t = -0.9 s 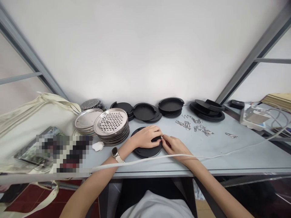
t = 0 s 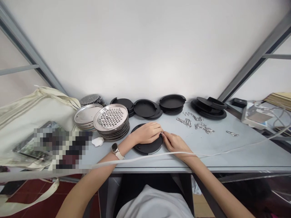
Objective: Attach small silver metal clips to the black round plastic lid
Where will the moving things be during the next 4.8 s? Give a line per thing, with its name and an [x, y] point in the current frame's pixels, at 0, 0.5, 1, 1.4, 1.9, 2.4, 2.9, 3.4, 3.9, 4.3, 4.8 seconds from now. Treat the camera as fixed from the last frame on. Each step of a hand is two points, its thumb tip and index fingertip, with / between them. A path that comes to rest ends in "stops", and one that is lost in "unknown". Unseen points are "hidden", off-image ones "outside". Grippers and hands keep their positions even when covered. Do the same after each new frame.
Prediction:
left hand: [161, 135]/[163, 135] [162, 130]/[166, 132] [162, 129]/[165, 130] [160, 134]/[165, 131] [161, 138]/[166, 136] [160, 137]/[167, 135] stops
right hand: [163, 136]/[162, 140] [163, 135]/[162, 135] [164, 135]/[164, 141] [163, 135]/[165, 143] [163, 136]/[167, 146] stops

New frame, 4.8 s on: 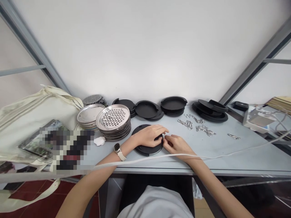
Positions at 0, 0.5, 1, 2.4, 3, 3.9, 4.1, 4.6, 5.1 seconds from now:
left hand: [162, 138]/[170, 134] [161, 137]/[167, 135] [161, 137]/[168, 133] [160, 136]/[168, 135] [160, 137]/[159, 135] [161, 139]/[169, 134] [161, 139]/[168, 135] [161, 139]/[168, 136] [161, 139]/[167, 137]

